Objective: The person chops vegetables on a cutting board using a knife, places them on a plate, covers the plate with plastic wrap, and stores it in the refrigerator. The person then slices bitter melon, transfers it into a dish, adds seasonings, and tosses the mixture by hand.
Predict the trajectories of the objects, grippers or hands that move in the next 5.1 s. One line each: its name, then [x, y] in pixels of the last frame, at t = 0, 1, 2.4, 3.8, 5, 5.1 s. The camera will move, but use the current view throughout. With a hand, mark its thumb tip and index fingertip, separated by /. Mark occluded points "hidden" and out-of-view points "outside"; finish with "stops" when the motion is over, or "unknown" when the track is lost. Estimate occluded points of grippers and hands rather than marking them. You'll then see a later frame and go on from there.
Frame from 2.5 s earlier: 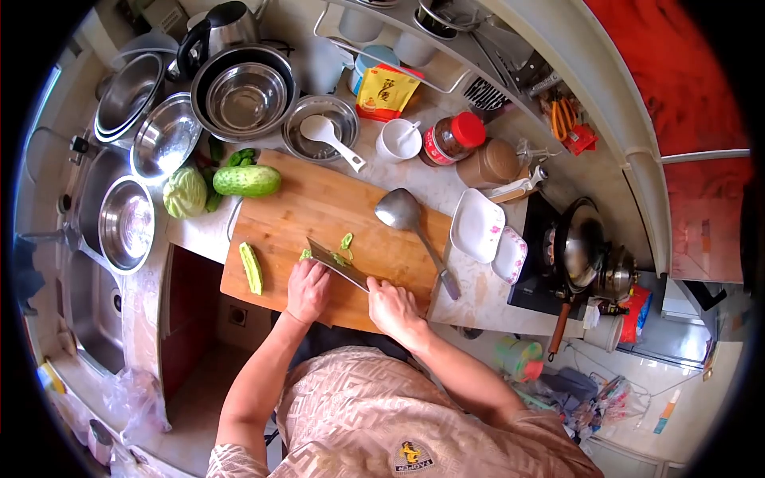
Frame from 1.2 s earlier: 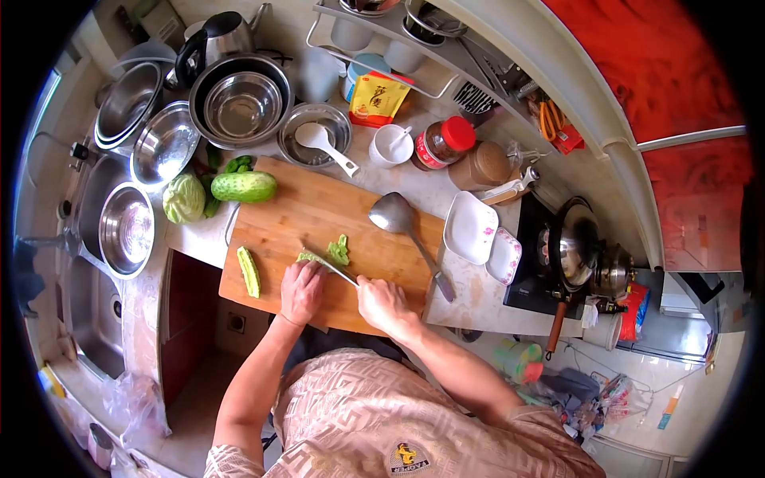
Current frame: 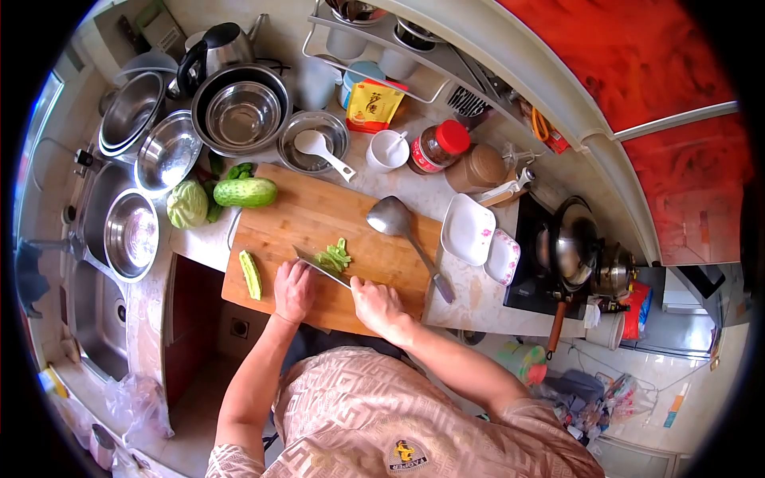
bitter melon strip: [250, 275] [250, 275] [250, 275] [287, 275] [305, 271] [304, 274]
left hand: [311, 275]/[313, 267] [307, 276]/[310, 268] [303, 279]/[306, 274] [286, 292]/[278, 271] [319, 289]/[323, 275] [318, 289]/[322, 277]

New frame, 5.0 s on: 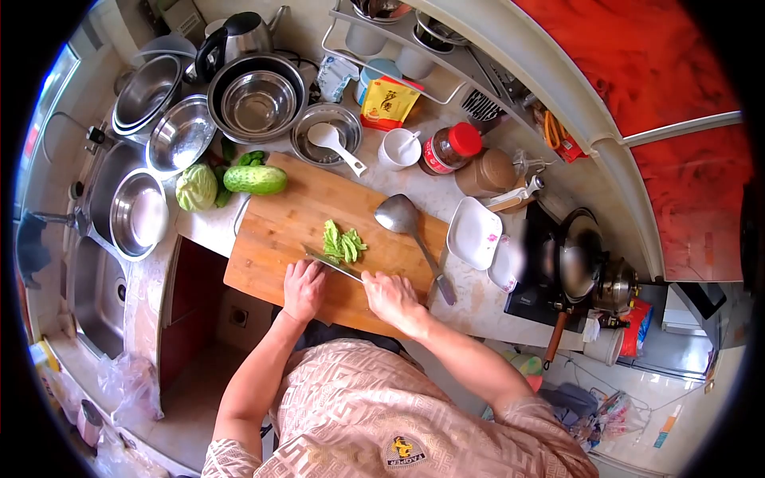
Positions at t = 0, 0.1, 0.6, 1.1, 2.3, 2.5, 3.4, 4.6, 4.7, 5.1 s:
cleaver with dark red handle: [336, 265] [334, 271] [335, 269] [337, 270] [324, 274] [325, 276] [325, 277] [320, 274] [316, 278] [314, 276]
bitter melon strip: [310, 262] [308, 265] [309, 264] [308, 266] [301, 272] [302, 270] [300, 268] [294, 273] stops
left hand: [322, 281]/[327, 267] [321, 281]/[326, 269] [320, 280]/[326, 270] [317, 278]/[322, 270] [310, 284]/[316, 274] [309, 284]/[315, 274] [309, 282]/[313, 268] [302, 281]/[304, 275] stops
right hand: [370, 285]/[371, 283] [370, 290]/[369, 287] [369, 289]/[369, 287] [365, 286]/[370, 288] [353, 288]/[359, 288] [355, 291]/[361, 290] [360, 293]/[359, 289] [350, 288]/[356, 286] [348, 289]/[354, 287] [342, 288]/[349, 287]

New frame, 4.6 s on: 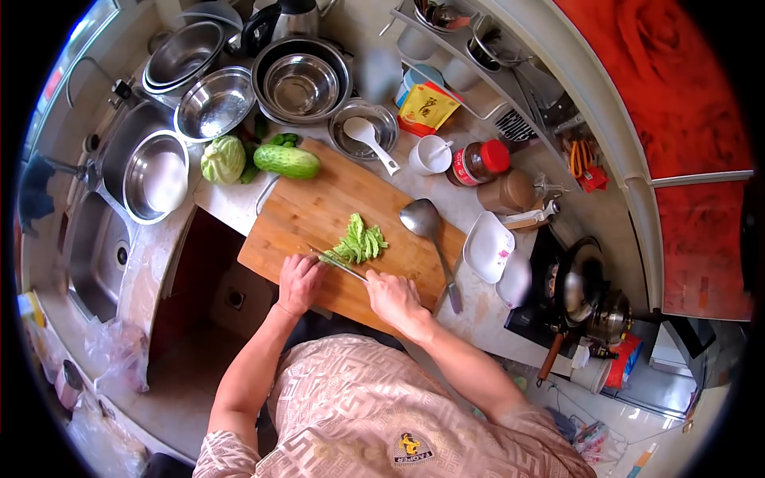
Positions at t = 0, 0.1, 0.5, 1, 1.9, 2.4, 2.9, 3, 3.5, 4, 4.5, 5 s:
cleaver with dark red handle: [341, 265] [336, 269] [334, 267] [337, 269] [378, 259] [421, 282] [400, 280] [394, 277] [428, 286] [401, 290] [400, 265] [400, 265]
pile of bitter melon slices: [359, 243] [359, 243] [359, 243] [359, 243] [347, 250] [364, 245] [371, 234] [363, 243] [356, 251] [348, 246] [339, 237] [341, 238]
left hand: [321, 270]/[325, 264] [321, 271]/[324, 263] [319, 274]/[323, 265] [318, 274]/[323, 266] [347, 250]/[350, 242] [385, 270]/[393, 232] [403, 284]/[414, 236] [393, 267]/[402, 222] [380, 266]/[391, 246] [373, 264]/[383, 245] [354, 251]/[368, 245] [363, 235]/[358, 233]
right hand: [369, 283]/[374, 283] [367, 284]/[372, 283] [361, 282]/[367, 282] [362, 286]/[368, 286] [382, 290]/[387, 297] [427, 317]/[433, 310] [404, 305]/[413, 281] [401, 304]/[409, 282] [431, 317]/[433, 321] [408, 325]/[409, 315] [441, 295]/[446, 293] [512, 313]/[512, 313]

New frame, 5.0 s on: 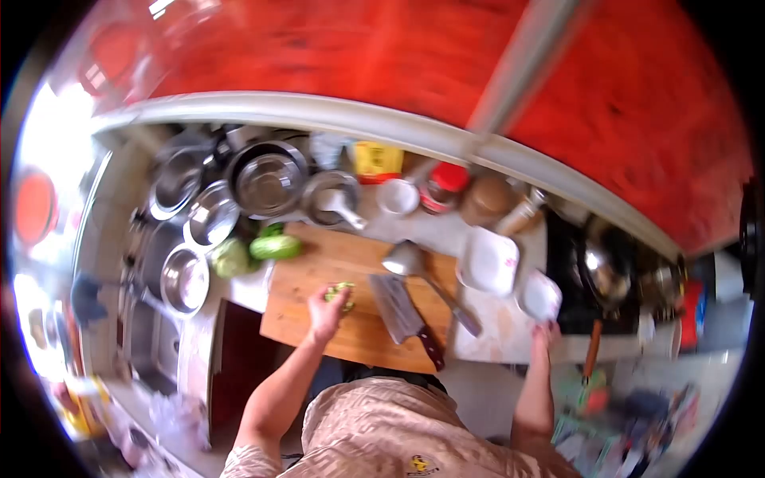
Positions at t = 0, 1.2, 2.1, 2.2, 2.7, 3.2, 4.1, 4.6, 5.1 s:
cleaver with dark red handle: [398, 308] [398, 308] [398, 309] [398, 310] [365, 308] [350, 313] [397, 290] stops
pile of bitter melon slices: [339, 296] [251, 340] [293, 289] stops
square dish with pink floral rim: [539, 296] [286, 300] [291, 296] stops
left hand: [346, 290]/[344, 289] [233, 325]/[242, 326] [315, 312]/[318, 294] [336, 321]/[336, 301] [352, 309]/[332, 288] [320, 297]/[315, 273] [348, 308]/[348, 308] [302, 320]/[297, 305] [265, 319]/[258, 311]
right hand: [543, 316]/[545, 316] [309, 287]/[313, 289] [422, 350]/[434, 334] [421, 348]/[433, 335] [397, 336]/[403, 327] [381, 346]/[388, 337] [422, 292]/[430, 284] [404, 178]/[404, 178] [408, 190]/[407, 187]

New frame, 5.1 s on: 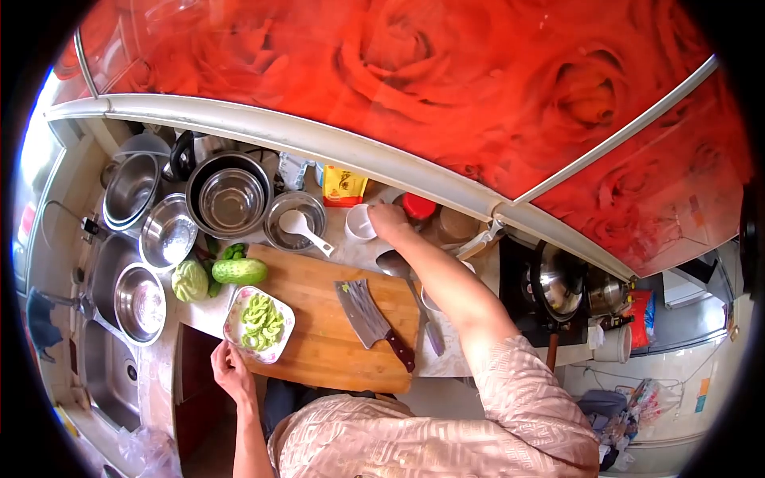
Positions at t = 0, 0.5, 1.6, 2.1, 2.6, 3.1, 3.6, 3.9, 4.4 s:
pile of bitter melon slices: [261, 323] [261, 322] [282, 326] [289, 311] [303, 300] [305, 297] [306, 303] [285, 316] [285, 311]
square dish with pink floral rim: [258, 324] [260, 325] [280, 327] [286, 312] [301, 300] [304, 298] [303, 304] [282, 317] [276, 314]
small white seasoning spoon: [366, 220] [367, 224] [367, 227] [369, 225] [331, 279] [326, 289] [355, 248] [369, 226] [373, 232]
left hand: [233, 349]/[225, 340] [245, 349]/[240, 339] [264, 354]/[260, 345] [275, 340]/[274, 331] [287, 325]/[288, 317] [288, 322]/[287, 312] [286, 328]/[288, 319] [267, 339]/[269, 333] [292, 329]/[280, 299]
right hand: [374, 214]/[372, 211] [375, 220]/[374, 222] [367, 230]/[367, 234] [380, 228]/[380, 233] [349, 280]/[347, 285] [346, 291]/[344, 296] [370, 256]/[367, 261] [375, 229]/[375, 233] [307, 311]/[308, 311]

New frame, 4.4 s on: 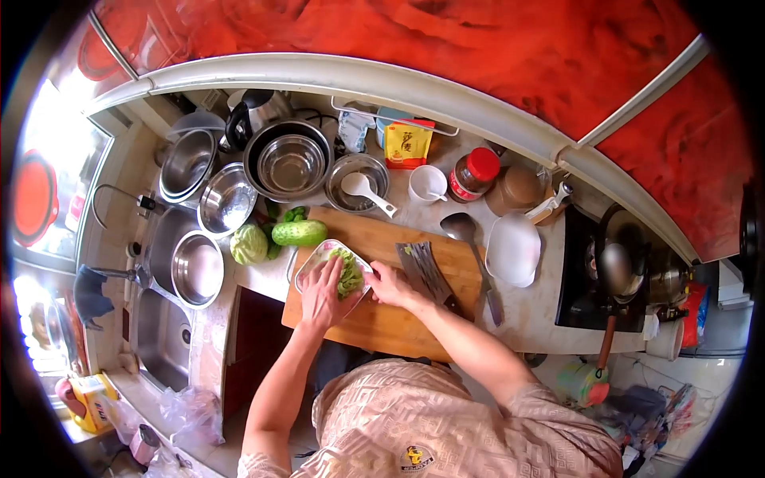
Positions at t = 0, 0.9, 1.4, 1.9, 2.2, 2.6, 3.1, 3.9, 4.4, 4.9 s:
yellow and red seasoning packet: [408, 143] [408, 143] [406, 146] [402, 156] [383, 243] [385, 272] [381, 281] [390, 283] [393, 280] [408, 164]
left hand: [350, 291]/[339, 260] [349, 273]/[344, 258] [340, 282]/[342, 273] [333, 284]/[329, 269] [367, 290]/[357, 271] [366, 295]/[373, 307] [371, 300]/[375, 288] [380, 303]/[379, 289] [371, 296]/[371, 285] [388, 171]/[384, 170]
right hand: [367, 273]/[368, 273] [371, 275]/[370, 280] [414, 134]/[434, 123] [414, 157]/[416, 154] [405, 231]/[408, 225] [429, 304]/[426, 277] [393, 308]/[390, 298] [401, 308]/[399, 302] [403, 304]/[396, 288] [444, 315]/[436, 309]

